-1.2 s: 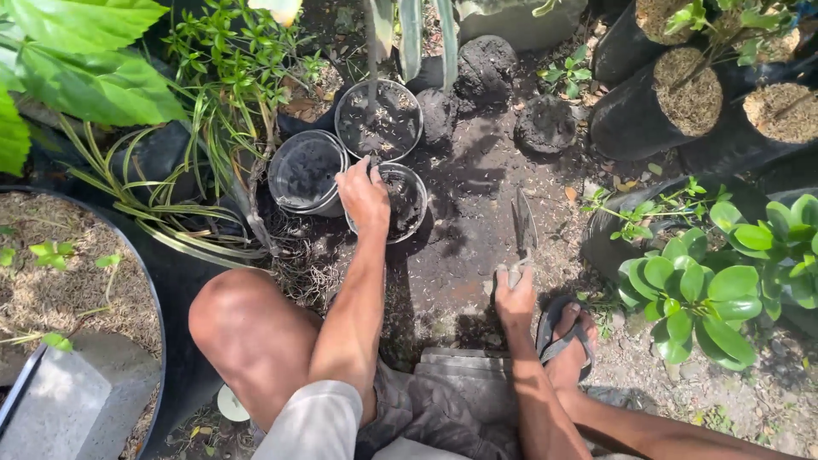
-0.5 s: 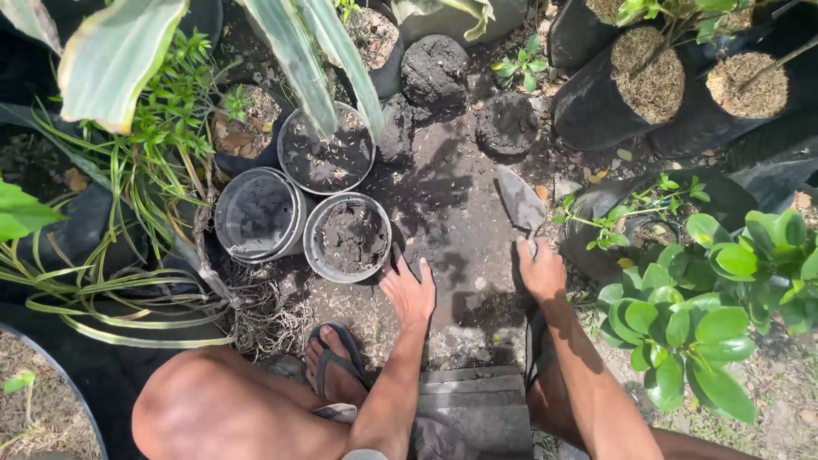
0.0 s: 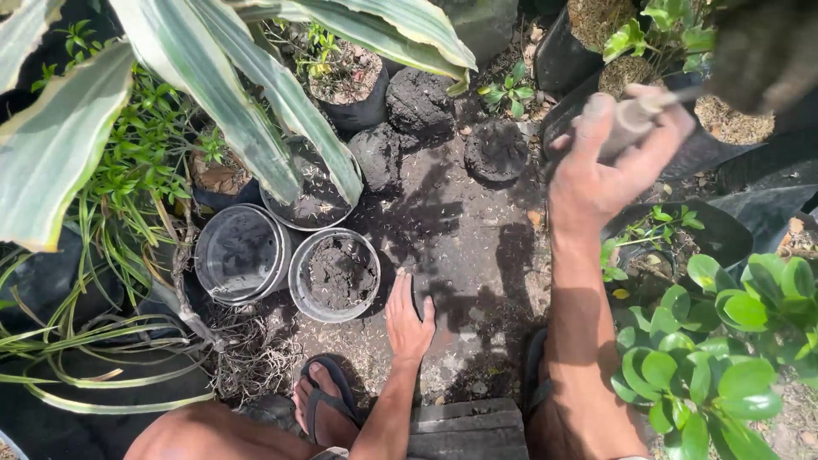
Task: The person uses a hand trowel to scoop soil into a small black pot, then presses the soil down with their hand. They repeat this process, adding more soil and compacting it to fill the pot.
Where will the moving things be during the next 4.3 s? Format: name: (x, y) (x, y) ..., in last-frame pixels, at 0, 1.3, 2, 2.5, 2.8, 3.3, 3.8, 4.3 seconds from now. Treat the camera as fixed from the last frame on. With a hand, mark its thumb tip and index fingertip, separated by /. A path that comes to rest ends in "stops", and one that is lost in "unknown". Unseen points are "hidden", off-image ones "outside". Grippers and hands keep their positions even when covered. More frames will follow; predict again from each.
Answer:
metal hand trowel: (709, 84) (506, 181) (481, 229) (455, 202) (491, 235) (520, 275) (491, 280) (494, 266)
dark clump of soil: (495, 151) (495, 151) (448, 194) (424, 208) (408, 289) (446, 291) (455, 301) hidden
left hand: (429, 298)/(410, 274) (431, 307)/(400, 281) (441, 312)/(405, 276) (430, 302)/(392, 276) (422, 293)/(384, 274) (442, 274)/(416, 250) (435, 307)/(414, 265) (429, 286)/(413, 257)
right hand: (597, 101)/(629, 96) (498, 220)/(516, 206) (512, 282)/(511, 255) (481, 223)/(482, 214) (497, 299)/(510, 271) (502, 316)/(509, 317) (482, 316)/(493, 319) (470, 326)/(472, 323)

